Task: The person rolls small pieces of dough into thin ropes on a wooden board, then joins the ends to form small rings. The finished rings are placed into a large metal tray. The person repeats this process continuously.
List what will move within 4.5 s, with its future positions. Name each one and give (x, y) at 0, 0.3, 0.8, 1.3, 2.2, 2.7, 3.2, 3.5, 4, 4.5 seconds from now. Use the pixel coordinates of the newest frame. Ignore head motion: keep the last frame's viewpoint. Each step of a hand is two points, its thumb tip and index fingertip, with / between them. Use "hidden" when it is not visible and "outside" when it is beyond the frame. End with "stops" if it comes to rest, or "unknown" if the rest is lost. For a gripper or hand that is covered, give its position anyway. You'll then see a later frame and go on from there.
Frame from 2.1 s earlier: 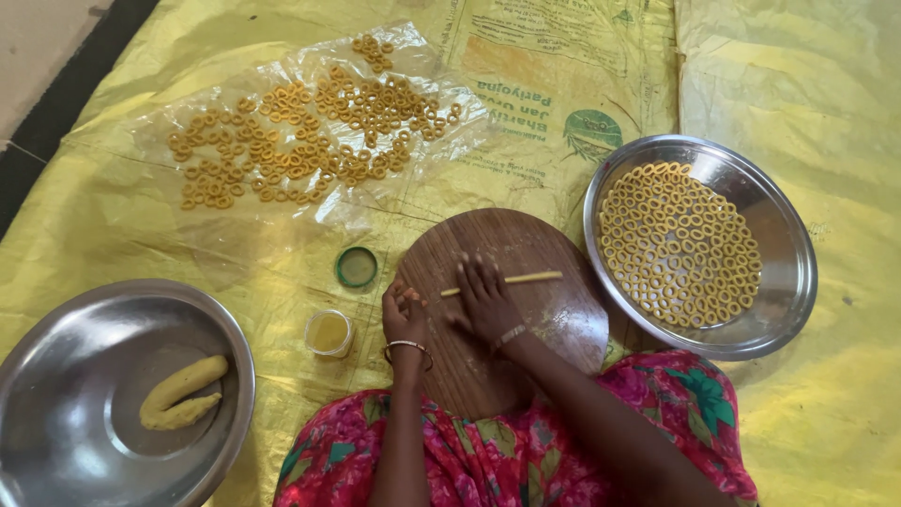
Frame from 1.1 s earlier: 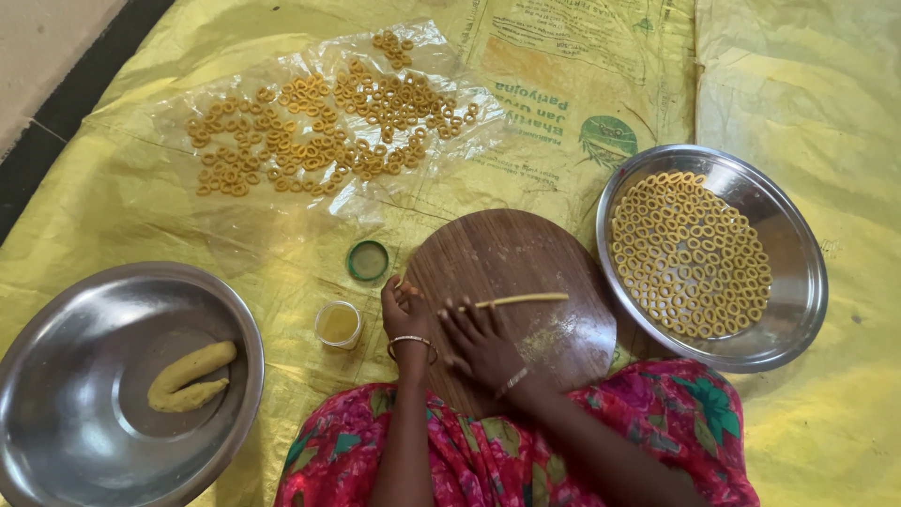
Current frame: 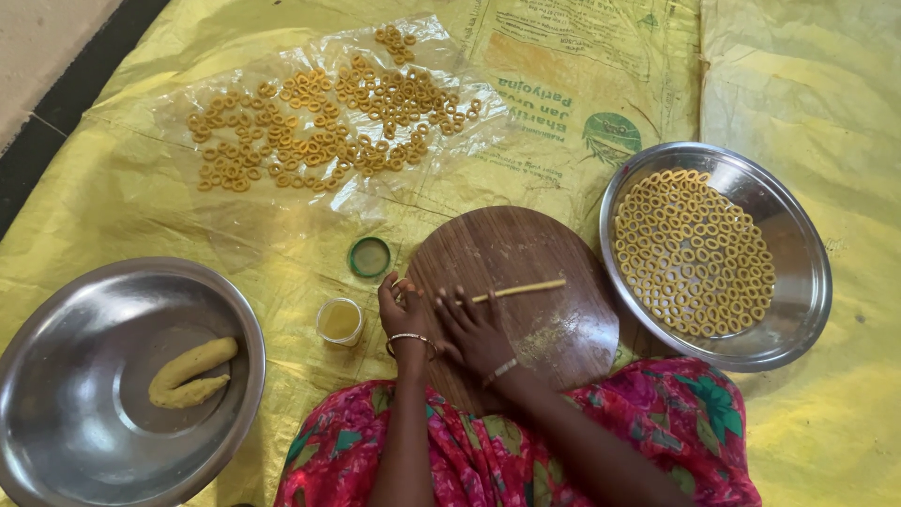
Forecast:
thin yellow dough rope: (500, 293) (500, 290) (505, 289) (510, 289) (519, 311) (521, 309) (517, 313) (513, 312) (513, 297) (491, 296)
left hand: (409, 285)/(397, 273) (408, 287)/(396, 275) (410, 287)/(397, 275) (410, 288)/(396, 275) (412, 288)/(399, 276) (411, 287)/(400, 276) (462, 316)/(461, 304) (456, 304)/(455, 299) (467, 313)/(466, 302) (440, 310)/(435, 296)
right hand: (437, 345)/(438, 301) (434, 321)/(437, 279) (446, 318)/(451, 276) (457, 313)/(467, 272) (479, 350)/(489, 308) (485, 347)/(500, 304) (569, 322)/(568, 310) (573, 300)/(569, 292) (558, 287)/(552, 276) (534, 293)/(532, 272)

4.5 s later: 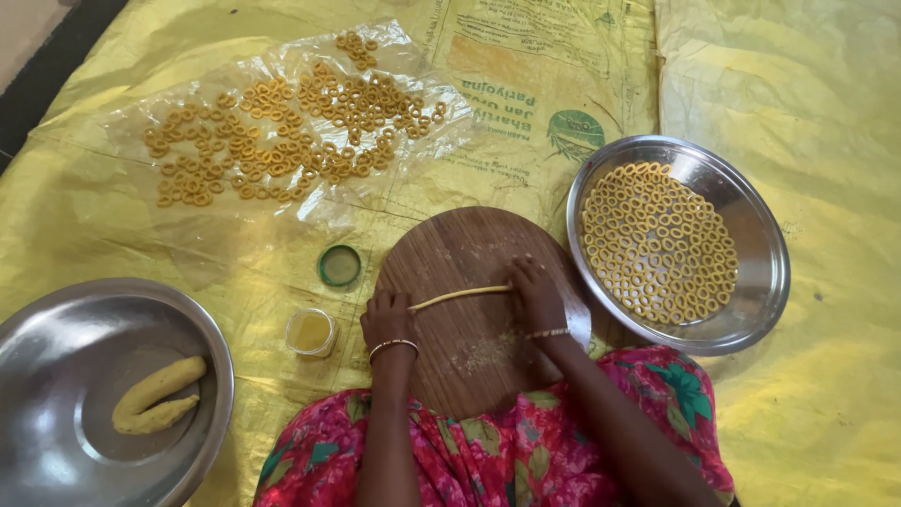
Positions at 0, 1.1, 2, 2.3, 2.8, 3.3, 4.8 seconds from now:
thin yellow dough rope: (465, 293) (468, 290) (471, 276) (474, 298) (477, 298) (481, 300) (453, 295)
left hand: (414, 310)/(408, 297) (404, 300)/(396, 287) (405, 298)/(397, 286) (406, 298)/(398, 284) (407, 298)/(400, 284) (407, 299)/(401, 287) (379, 308)/(380, 302)
right hand: (507, 287)/(504, 267) (473, 320)/(486, 280) (498, 284)/(518, 250) (507, 329)/(527, 292) (517, 332)/(539, 293) (525, 331)/(550, 294) (514, 296)/(516, 269)

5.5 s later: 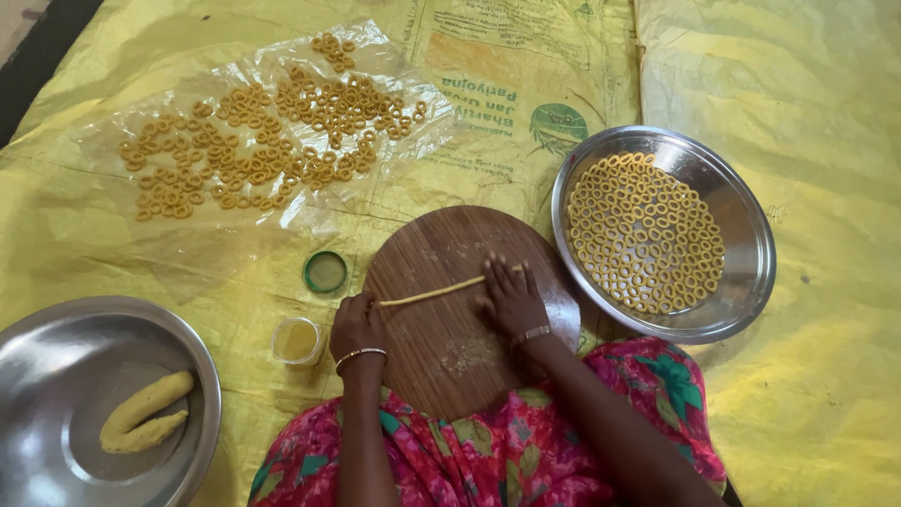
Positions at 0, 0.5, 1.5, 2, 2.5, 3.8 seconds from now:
right hand: (481, 302)/(489, 266) (492, 298)/(502, 261) (543, 300)/(543, 273) (491, 292)/(505, 253) (506, 283)/(519, 247) (484, 309)/(494, 269)

